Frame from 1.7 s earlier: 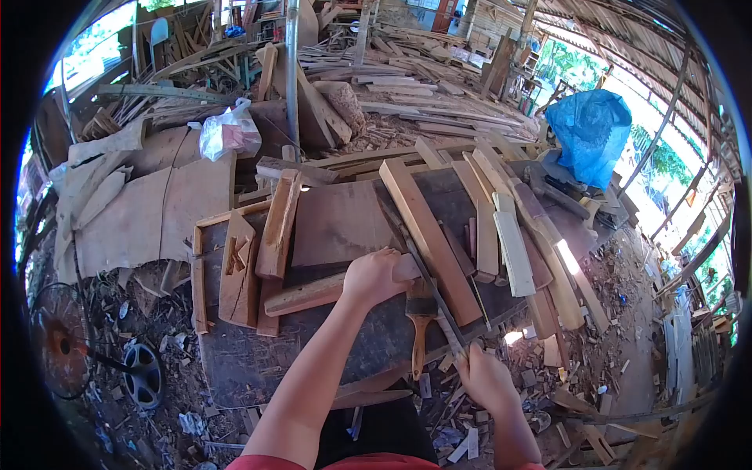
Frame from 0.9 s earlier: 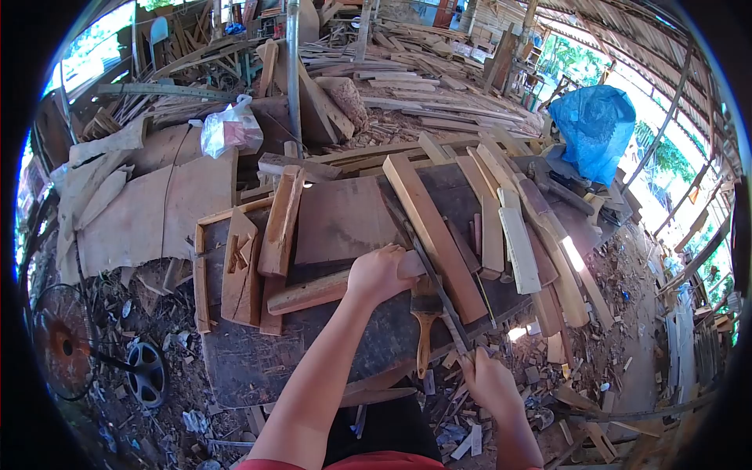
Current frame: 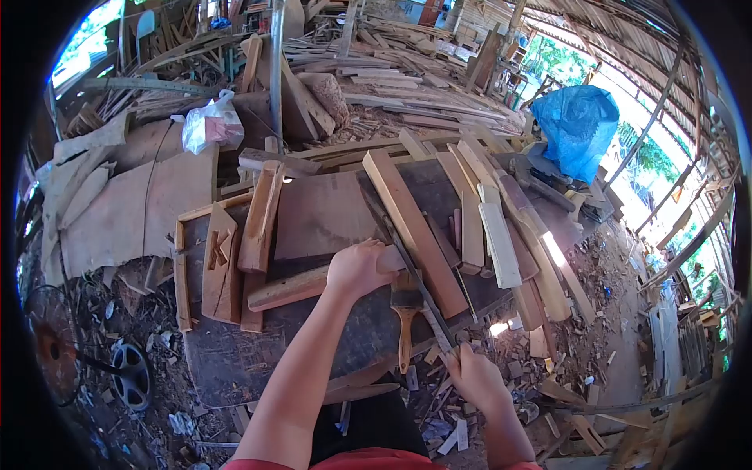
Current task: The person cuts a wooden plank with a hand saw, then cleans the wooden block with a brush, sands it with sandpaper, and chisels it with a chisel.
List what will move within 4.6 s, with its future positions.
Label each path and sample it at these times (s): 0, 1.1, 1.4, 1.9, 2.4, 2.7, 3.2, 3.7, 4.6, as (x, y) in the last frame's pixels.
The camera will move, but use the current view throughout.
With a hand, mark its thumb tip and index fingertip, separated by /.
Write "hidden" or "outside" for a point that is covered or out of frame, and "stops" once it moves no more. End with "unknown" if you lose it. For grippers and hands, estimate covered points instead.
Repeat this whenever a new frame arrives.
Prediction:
long metal file: (421, 286) (417, 276) (389, 222) (420, 285) (426, 283) (414, 262) (385, 217) (426, 288) (391, 227)
right hand: (451, 356)/(462, 358) (446, 341)/(459, 344) (412, 277)/(423, 283) (446, 355)/(458, 355) (463, 344)/(474, 349) (445, 315)/(456, 322) (407, 263)/(416, 270) (456, 357)/(467, 360) (415, 280)/(424, 286)

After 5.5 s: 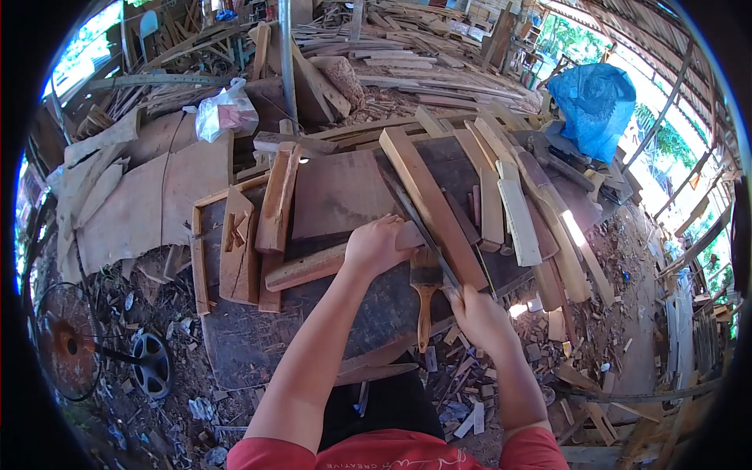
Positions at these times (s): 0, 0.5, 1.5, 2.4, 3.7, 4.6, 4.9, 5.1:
long metal file: (428, 240) (408, 208) (413, 214) (450, 278) (441, 263) (407, 207) (420, 229) (444, 269)
right hand: (456, 298)/(468, 305) (434, 261)/(445, 267) (439, 267)/(450, 274) (480, 343)/(492, 346) (473, 339)/(486, 342) (435, 259)/(444, 264) (451, 291)/(463, 295) (470, 332)/(483, 336)

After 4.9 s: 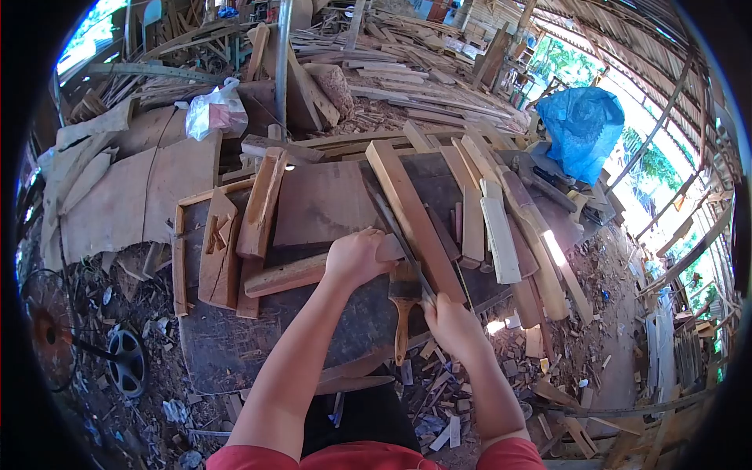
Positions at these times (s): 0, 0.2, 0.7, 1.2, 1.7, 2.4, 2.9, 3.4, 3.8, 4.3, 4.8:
long metal file: (402, 243) (423, 284) (418, 267) (393, 223) (424, 285) (392, 218) (421, 279) (409, 249) (391, 216) (394, 222) (425, 294)
right hand: (430, 306)/(441, 310) (448, 347)/(461, 351) (446, 328)/(457, 334) (418, 277)/(429, 285) (452, 351)/(464, 354) (416, 273)/(425, 282) (449, 355)/(460, 357) (432, 306)/(443, 314) (411, 269)/(421, 276) (413, 280)/(423, 286) (445, 361)/(457, 365)

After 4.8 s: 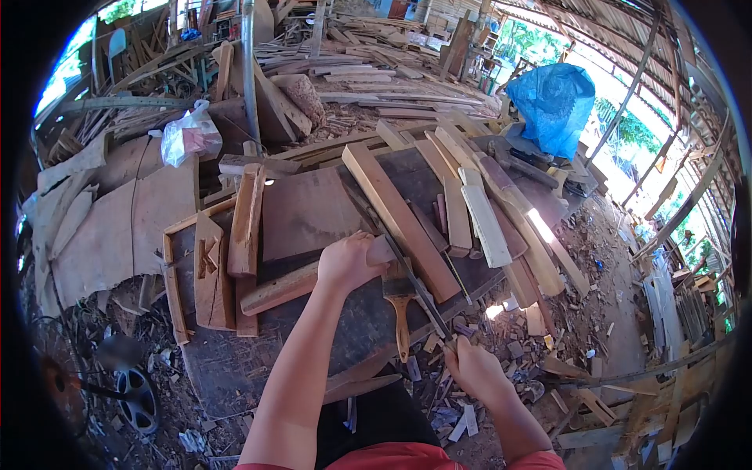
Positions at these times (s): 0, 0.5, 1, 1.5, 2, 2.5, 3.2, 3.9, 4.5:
long metal file: (418, 288) (379, 225) (386, 233) (408, 264) (379, 224) (415, 273) (380, 226) (380, 224) (371, 214)
right hand: (448, 351)/(461, 353) (412, 272)/(422, 280) (413, 290)/(425, 293) (441, 321)/(454, 326) (408, 273)/(418, 279) (456, 337)/(469, 340) (410, 272)/(419, 279) (406, 279)/(419, 281) (397, 259)/(407, 267)

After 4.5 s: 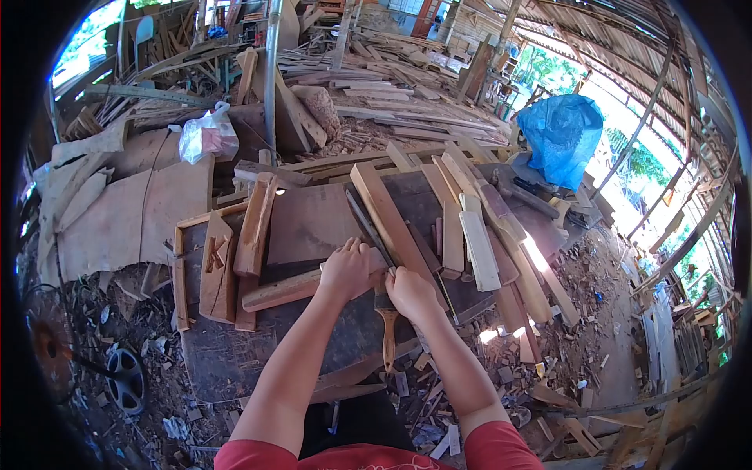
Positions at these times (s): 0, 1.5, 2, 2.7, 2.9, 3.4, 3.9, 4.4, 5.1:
long metal file: (370, 231) (401, 286) (375, 240) (403, 284) (389, 261) (395, 274) (387, 259) (381, 244) (386, 261)
right hand: (390, 274)/(400, 283) (426, 344)/(438, 350) (398, 287)/(407, 293) (431, 345)/(445, 352) (414, 313)/(425, 322) (416, 329)/(427, 334) (413, 315)/(424, 322) (395, 291)/(406, 295) (409, 316)/(421, 320)

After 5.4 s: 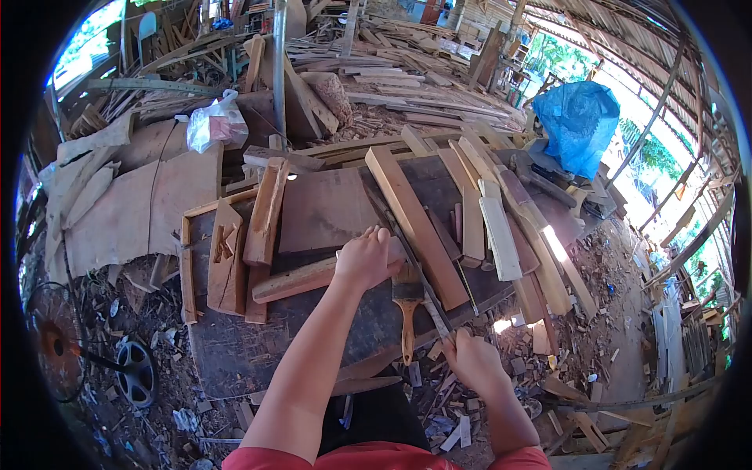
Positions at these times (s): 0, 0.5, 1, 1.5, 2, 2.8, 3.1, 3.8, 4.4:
long metal file: (422, 276) (403, 240) (401, 235) (421, 276) (394, 223) (410, 249) (390, 222) (422, 283) (409, 248)
right hand: (447, 341)/(461, 346) (428, 295)/(440, 305) (420, 288)/(430, 295) (451, 342)/(464, 348) (416, 274)/(424, 280) (435, 307)/(447, 316) (415, 267)/(424, 276) (444, 345)/(455, 350) (434, 300)/(445, 311)

